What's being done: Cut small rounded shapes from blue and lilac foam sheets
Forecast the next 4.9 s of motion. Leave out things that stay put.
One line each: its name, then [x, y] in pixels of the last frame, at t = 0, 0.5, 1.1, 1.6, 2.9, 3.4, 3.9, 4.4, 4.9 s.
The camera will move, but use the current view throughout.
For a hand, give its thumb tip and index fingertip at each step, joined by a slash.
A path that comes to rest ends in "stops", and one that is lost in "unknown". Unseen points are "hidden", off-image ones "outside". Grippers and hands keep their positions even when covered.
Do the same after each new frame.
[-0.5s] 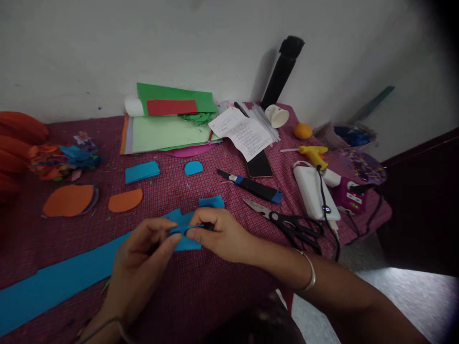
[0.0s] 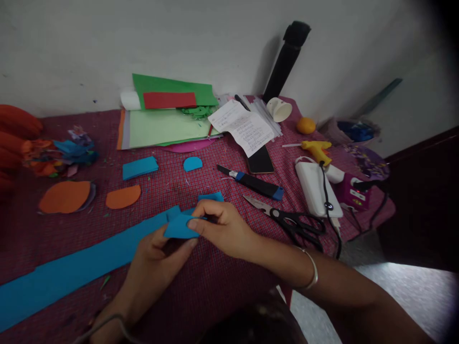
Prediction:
stack of blue foam rectangles: [182, 227] [183, 225] [143, 206] [148, 209] [187, 235] [198, 240] [196, 245] [177, 211] [172, 190]
right hand: [187, 224]/[197, 232] [185, 226]/[197, 231] [216, 187]/[210, 179] [212, 208]/[207, 200] [200, 238]/[193, 236] [210, 243]/[204, 239] [205, 244]/[202, 247] [175, 221]/[190, 217] [186, 191]/[185, 197]

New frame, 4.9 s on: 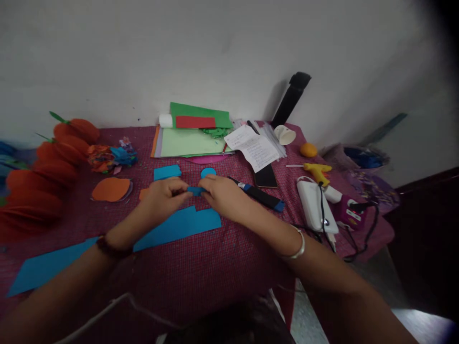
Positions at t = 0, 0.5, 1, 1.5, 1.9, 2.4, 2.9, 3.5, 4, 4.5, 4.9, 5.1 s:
stack of blue foam rectangles: [194, 191] [197, 187] [197, 186] [202, 189] [205, 177] [206, 175] [203, 192] [200, 195] [201, 185] [203, 187] [211, 173] [207, 176]
left hand: [192, 196]/[188, 203] [193, 191]/[191, 196] [194, 188]/[186, 193] [199, 184]/[189, 189] [206, 187]/[195, 199] [204, 183]/[203, 199] [197, 195]/[192, 197] [197, 198]/[195, 199] [196, 182]/[191, 182] [198, 180]/[196, 179] [204, 185]/[201, 198] [195, 175]/[193, 194]
right hand: [205, 193]/[203, 198] [206, 187]/[203, 188] [205, 191]/[205, 192] [196, 188]/[201, 188] [201, 175]/[205, 177] [201, 175]/[204, 176] [206, 193]/[209, 196] [209, 195]/[210, 198] [199, 195]/[205, 196] [198, 190]/[198, 190] [206, 171]/[208, 173] [205, 172]/[210, 175]

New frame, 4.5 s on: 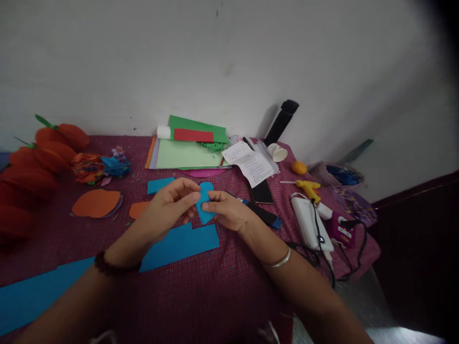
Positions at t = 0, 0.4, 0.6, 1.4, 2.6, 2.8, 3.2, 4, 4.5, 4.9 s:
stack of blue foam rectangles: [205, 205] [216, 191] [212, 195] [206, 193] [244, 177] [242, 178] [230, 187] [210, 206] [210, 207] [205, 216]
small rounded blue foam piece: [207, 186] hidden hidden hidden [208, 187] [209, 188] [186, 193] [202, 218] [206, 220] [204, 225]
left hand: [200, 197]/[198, 196] [209, 203]/[203, 217] [199, 194]/[196, 213] [200, 198]/[201, 185] [210, 192]/[211, 187] [210, 193]/[210, 189] [197, 199]/[190, 196] [195, 218]/[193, 219] [196, 226]/[196, 233] [195, 229]/[193, 236]
right hand: [201, 208]/[199, 208] [213, 190]/[212, 190] [212, 190]/[214, 193] [208, 195]/[212, 200] [246, 175]/[245, 179] [244, 175]/[244, 179] [229, 185]/[234, 191] [210, 209]/[214, 214] [208, 212]/[212, 215] [206, 221]/[211, 222]

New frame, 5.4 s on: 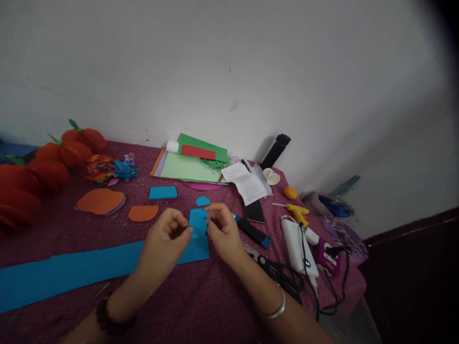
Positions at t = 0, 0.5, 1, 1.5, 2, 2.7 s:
small rounded blue foam piece: [201, 226] [198, 229] [197, 231] [199, 230] [215, 211] [207, 228]
left hand: [192, 226]/[184, 227] [194, 221]/[191, 221] [192, 224]/[189, 236] [194, 226]/[190, 239] [188, 223]/[186, 233] [193, 222]/[192, 231]
right hand: [204, 221]/[206, 212] [204, 221]/[206, 227] [202, 223]/[206, 229] [203, 221]/[207, 226] [218, 208]/[219, 213] [206, 221]/[209, 224]

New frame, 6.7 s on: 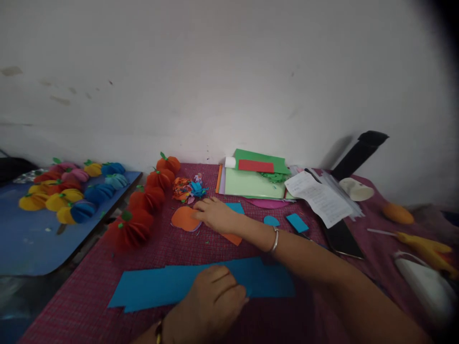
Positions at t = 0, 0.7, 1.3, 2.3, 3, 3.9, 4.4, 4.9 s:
small rounded blue foam piece: hidden hidden hidden [251, 254] [314, 281] [271, 260] [286, 263] [280, 268]
lilac pumpkin-shaped cutout: hidden [190, 204] [189, 210] [252, 238] [309, 251] [290, 251] [290, 251] [288, 264]
left hand: [246, 298]/[246, 304] [246, 296]/[241, 312] [248, 298]/[240, 309] [246, 249]/[241, 246] [311, 277]/[308, 275] [283, 265]/[268, 243] [289, 270]/[276, 264] [288, 271]/[276, 264]
right hand: [202, 218]/[194, 219] [206, 200]/[203, 193] [196, 211]/[196, 214] [266, 233]/[263, 231] [308, 255]/[309, 257] [293, 249]/[290, 241] [296, 251]/[295, 242] [293, 258]/[286, 252]

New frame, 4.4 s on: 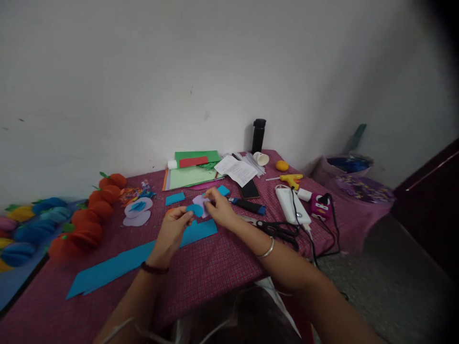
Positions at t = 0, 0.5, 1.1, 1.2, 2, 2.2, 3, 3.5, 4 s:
lilac pumpkin-shaped cutout: [202, 204] [201, 212] [200, 213] [200, 213] [202, 214] [203, 217] [202, 216] [202, 215] [206, 219]
left hand: [195, 212]/[191, 214] [197, 214]/[194, 215] [198, 214]/[196, 219] [198, 213]/[195, 219] [200, 215]/[197, 224] stops
right hand: [206, 203]/[204, 198] [203, 208]/[198, 206] [199, 211]/[201, 212] [200, 210]/[202, 212] [201, 207]/[205, 209] stops

